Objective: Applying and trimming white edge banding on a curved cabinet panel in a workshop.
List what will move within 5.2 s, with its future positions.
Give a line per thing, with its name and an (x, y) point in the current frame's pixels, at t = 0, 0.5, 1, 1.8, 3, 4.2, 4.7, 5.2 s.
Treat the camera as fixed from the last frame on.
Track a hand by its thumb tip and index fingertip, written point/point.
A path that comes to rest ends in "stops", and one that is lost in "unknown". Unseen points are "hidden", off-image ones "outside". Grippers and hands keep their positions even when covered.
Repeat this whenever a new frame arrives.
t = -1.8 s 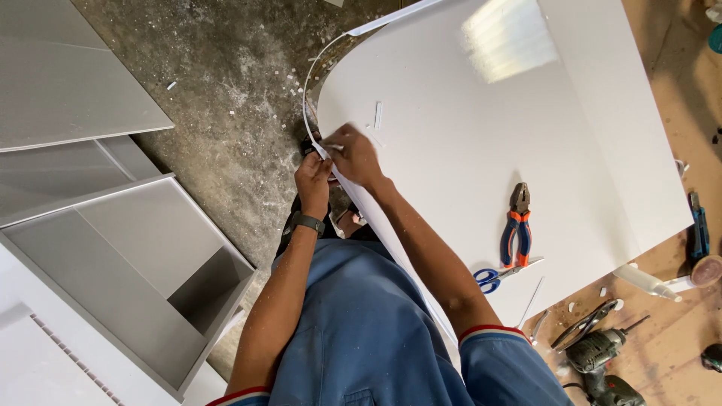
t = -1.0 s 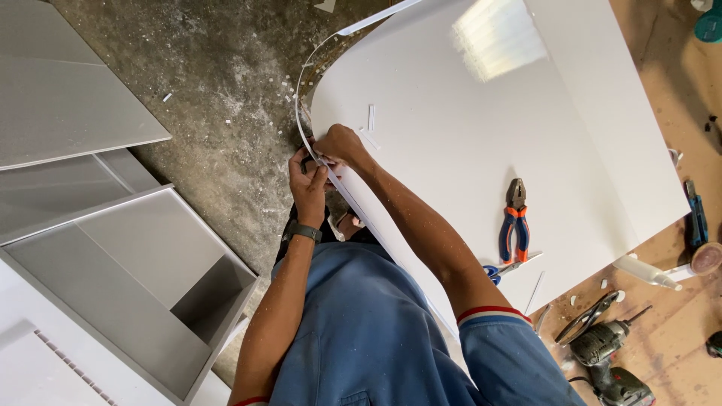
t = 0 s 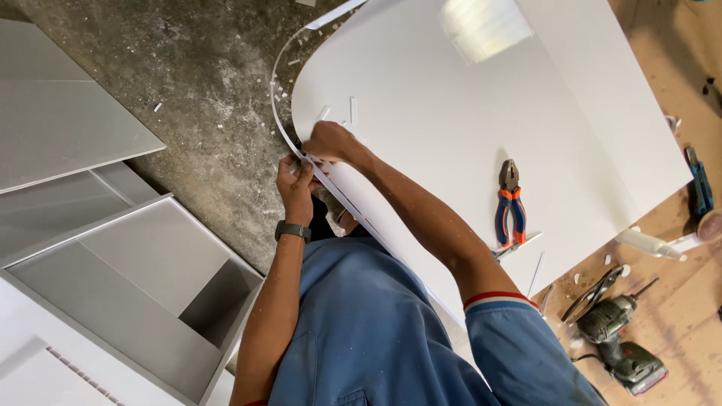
long white edge banding strip: (287, 138) (284, 134) (289, 132) (330, 180) (320, 182) (298, 150) stops
short white banding offcut: (323, 114) (325, 83) stops
left hand: (310, 162)/(301, 153) (310, 161)/(304, 154) (311, 154)/(306, 146) (312, 158)/(315, 155) (304, 151)/(307, 153) (307, 153)/(310, 155) (316, 164)/(319, 166) (317, 162)/(320, 160)
right hand: (310, 149)/(320, 160) (314, 134)/(334, 156) (444, 303)/(436, 313) (459, 331)/(461, 323) (462, 328)/(478, 337) (444, 310)/(486, 337) (376, 243)/(402, 217) (380, 240)/(401, 215)

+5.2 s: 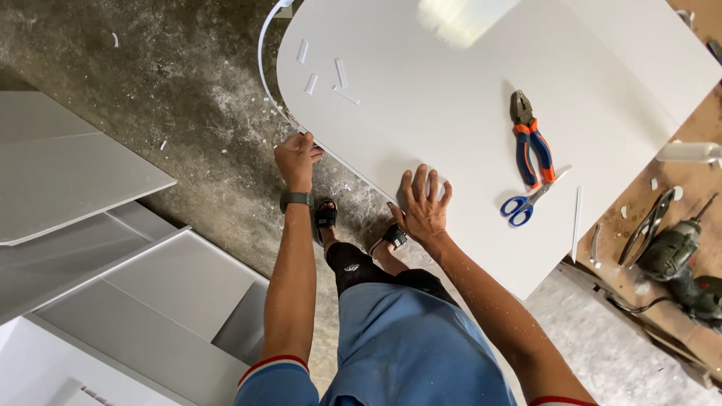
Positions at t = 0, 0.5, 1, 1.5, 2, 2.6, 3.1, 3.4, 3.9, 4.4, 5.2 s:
long white edge banding strip: (287, 117) (292, 118) (305, 144) (361, 191) (385, 198) (342, 169) (291, 118) (285, 115) stops
left hand: (309, 133)/(313, 132) (312, 129)/(320, 134) (302, 131)/(296, 130) (268, 127)/(283, 137) unknown
right hand: (392, 206)/(409, 173) (393, 205)/(413, 172) (447, 250)/(454, 218) (517, 301)/(528, 273) (509, 303)/(533, 277) (515, 300)/(512, 298) (521, 295)/(521, 291) (495, 256)/(522, 253) (379, 160)/(409, 128) (378, 160)/(408, 128) (371, 164)/(409, 130)

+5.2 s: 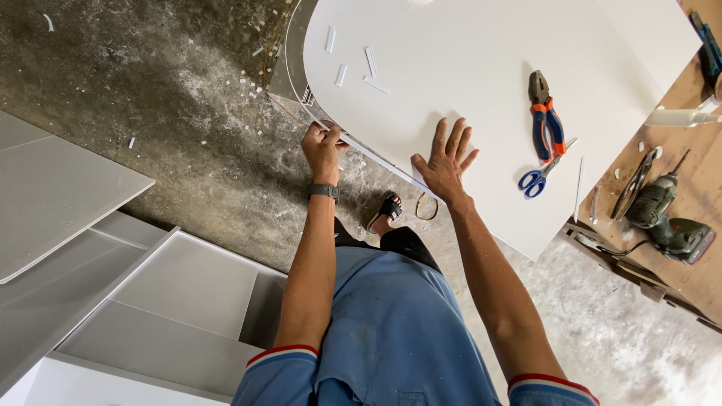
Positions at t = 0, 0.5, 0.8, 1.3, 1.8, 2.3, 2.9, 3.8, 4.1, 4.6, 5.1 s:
long white edge banding strip: (311, 115) (318, 118) (319, 117) (330, 116) (326, 113) (323, 113) (311, 97) (315, 102) (312, 100) (307, 99) (305, 91)
left hand: (337, 125)/(336, 122) (344, 131)/(337, 127) (343, 130)/(342, 124) (352, 129)/(350, 125) (377, 136)/(324, 121) (360, 138)/(323, 118) (327, 105)/(325, 93) (323, 116)/(337, 106) (332, 122)/(356, 110) (327, 121)/(341, 111) (313, 99)/(320, 96)
right hand: (409, 158)/(442, 121) (406, 161)/(442, 121) (405, 162)/(441, 122) (405, 161)/(441, 120) (407, 163)/(441, 121) (405, 171)/(441, 124) (350, 131)/(382, 96) (349, 130)/(380, 99) (355, 135)/(382, 100) (368, 139)/(382, 102) (373, 134)/(379, 103)

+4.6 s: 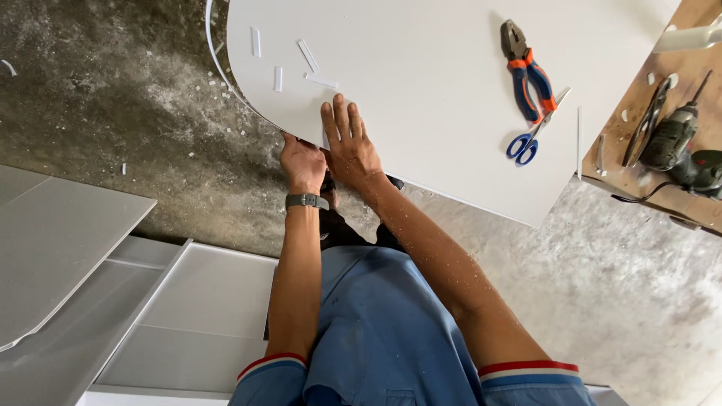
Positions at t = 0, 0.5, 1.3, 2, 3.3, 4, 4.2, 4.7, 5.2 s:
long white edge banding strip: (257, 114) (249, 110) (242, 112) (243, 115) (246, 130) (244, 126) (242, 126) (239, 129) (245, 131)
left hand: (284, 132)/(297, 117) (259, 117)/(268, 110) (274, 126)/(271, 119) (277, 125)/(272, 113) (273, 140)/(276, 138) (265, 134)/(275, 142) stops
right hand: (329, 145)/(331, 105) (333, 139)/(330, 106) (327, 145)/(329, 105) (332, 148)/(331, 109) (294, 146)/(292, 142) (283, 142)/(294, 142) (289, 147)/(287, 142) (287, 165)/(267, 160) (290, 151)/(300, 146)

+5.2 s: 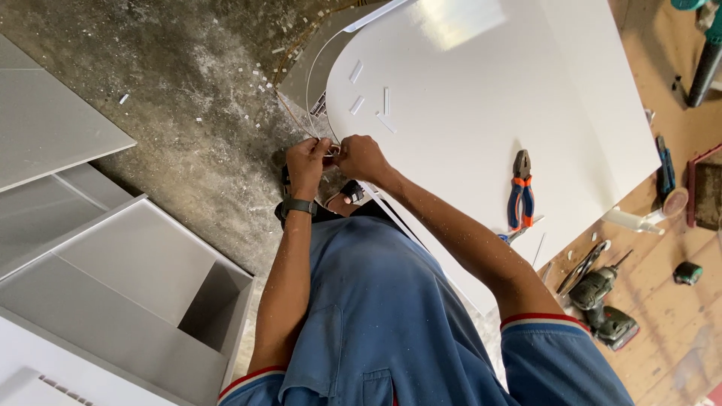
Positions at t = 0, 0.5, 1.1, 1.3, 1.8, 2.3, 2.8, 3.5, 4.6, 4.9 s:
right hand: (337, 160)/(347, 160) (345, 160)/(339, 153) (363, 172)/(370, 176) (360, 181)/(355, 182) (342, 161)/(338, 152) (340, 157)/(344, 161) (331, 154)/(344, 156) (339, 172)/(340, 151) (332, 146)/(348, 157) (329, 157)/(332, 155)

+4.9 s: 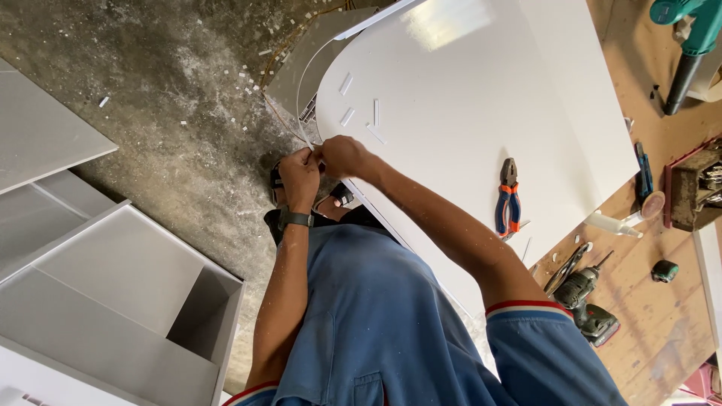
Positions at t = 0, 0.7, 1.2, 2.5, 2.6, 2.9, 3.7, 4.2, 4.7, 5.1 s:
left hand: (318, 149)/(324, 157) (320, 149)/(325, 147) (322, 149)/(328, 153) (320, 147)/(326, 153) (320, 147)/(325, 154) (317, 148)/(322, 157) (334, 170)/(334, 163) (334, 168)/(319, 146) (335, 163)/(327, 146) (331, 160)/(326, 149)
right hand: (322, 169)/(323, 167) (334, 157)/(342, 164) (341, 168)/(352, 178) (333, 167)/(327, 159) (334, 166)/(327, 161) (341, 173)/(320, 173) (342, 157)/(343, 170) (377, 136)/(385, 139) (408, 229)/(409, 240) (453, 307)/(445, 305)

